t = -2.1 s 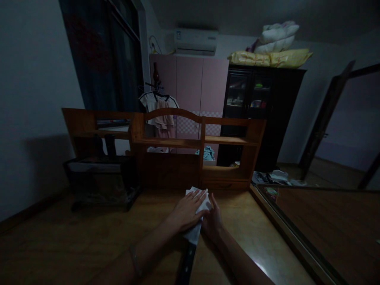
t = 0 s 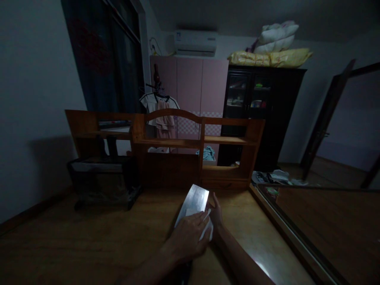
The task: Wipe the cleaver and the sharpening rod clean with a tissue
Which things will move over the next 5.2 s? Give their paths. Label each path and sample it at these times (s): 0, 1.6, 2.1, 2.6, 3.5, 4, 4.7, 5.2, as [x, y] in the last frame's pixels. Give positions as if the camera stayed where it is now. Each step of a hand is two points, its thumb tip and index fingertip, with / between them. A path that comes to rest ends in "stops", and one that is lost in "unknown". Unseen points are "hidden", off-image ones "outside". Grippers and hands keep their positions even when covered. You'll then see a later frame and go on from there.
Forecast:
steel cleaver with black handle: [193, 210] [194, 218] [194, 212] [194, 218] [193, 229] [193, 229] [196, 231] [195, 232]
white tissue: [203, 226] [183, 238] [199, 235] [201, 210] [204, 194] stops
left hand: [211, 231]/[214, 219] [185, 237]/[199, 238] [201, 237]/[213, 235] [201, 213]/[211, 205] [208, 200]/[212, 187] [207, 201]/[212, 190] [206, 209]/[211, 195] [204, 212]/[206, 195]
right hand: [212, 194]/[206, 195] [212, 194]/[201, 196] [211, 194]/[198, 196] unknown

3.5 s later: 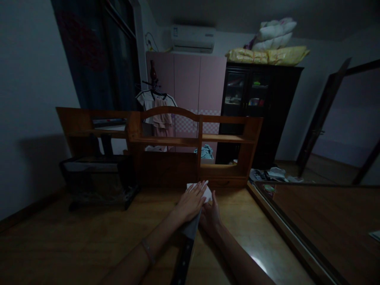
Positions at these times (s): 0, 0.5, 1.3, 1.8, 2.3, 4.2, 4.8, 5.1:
left hand: [206, 198]/[209, 186] [205, 199]/[210, 188] [204, 208]/[209, 194] [202, 210]/[204, 194] [202, 211]/[204, 195] [198, 218]/[205, 202] [198, 220]/[203, 204] [196, 221]/[201, 204]

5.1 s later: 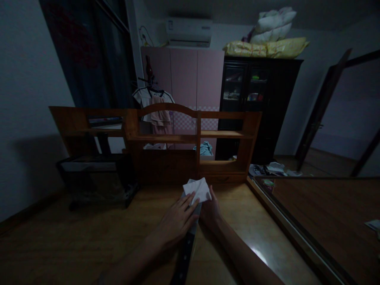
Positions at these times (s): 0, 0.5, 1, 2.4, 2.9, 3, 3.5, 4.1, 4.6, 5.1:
steel cleaver with black handle: [194, 224] [194, 224] [192, 227] [190, 222] [189, 216] [189, 216] [189, 214] [192, 202] [194, 206] [194, 206]
white tissue: [198, 190] [198, 190] [199, 189] [195, 200] [184, 203] [185, 208] [181, 201] [190, 216] [187, 217] [188, 229]
left hand: [197, 217]/[201, 200] [197, 214]/[203, 198] [209, 200]/[208, 183] [195, 213]/[202, 195] [185, 214]/[192, 196] [185, 221]/[194, 202] [183, 208]/[189, 193] [188, 224]/[200, 209] [185, 222]/[195, 210] [185, 232]/[199, 227]
right hand: [210, 186]/[195, 186] [210, 186]/[197, 185] [210, 186]/[199, 182] [209, 187]/[196, 190] [197, 198]/[198, 193] unknown

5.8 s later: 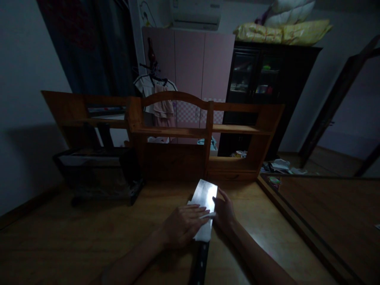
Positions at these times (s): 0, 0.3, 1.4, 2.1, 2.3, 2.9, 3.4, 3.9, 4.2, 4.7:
steel cleaver with black handle: [205, 208] [204, 208] [201, 223] [212, 208] [214, 206] [213, 202] [213, 203] [217, 199] stops
white tissue: [203, 226] [209, 227] [202, 209] [206, 197] [206, 196] [218, 224] [213, 221] [214, 223] [213, 223] [207, 219]
left hand: [201, 227]/[214, 220] [206, 236]/[219, 222] [199, 218]/[206, 200] [205, 208]/[211, 192] [203, 204]/[201, 186] [212, 225]/[220, 207] [209, 234]/[223, 225] [210, 238]/[223, 223] [210, 244]/[219, 228] [204, 238]/[220, 220]
right hand: [216, 191]/[210, 195] [216, 190]/[209, 196] [213, 192]/[207, 193] [221, 186]/[212, 184] [222, 186]/[215, 183] [223, 187]/[222, 185] [220, 188]/[215, 189] [227, 185]/[224, 185] stops

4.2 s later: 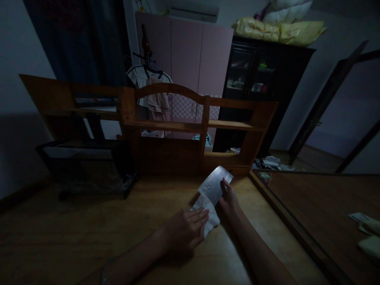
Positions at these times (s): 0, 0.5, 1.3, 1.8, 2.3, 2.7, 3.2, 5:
white tissue: [207, 214] [201, 211] [202, 213] [207, 212] [204, 221] [201, 230] [206, 224] hidden
left hand: [203, 233]/[212, 218] [198, 228]/[213, 211] [200, 226]/[210, 215] [203, 218]/[214, 210] unknown

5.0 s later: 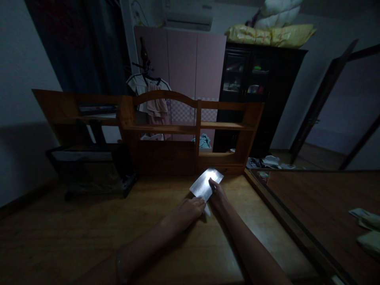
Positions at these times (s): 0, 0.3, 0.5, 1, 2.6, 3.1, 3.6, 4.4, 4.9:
white tissue: hidden [205, 209] [206, 210] [203, 210] [200, 201] [197, 196] [200, 200] [199, 204] [195, 207]

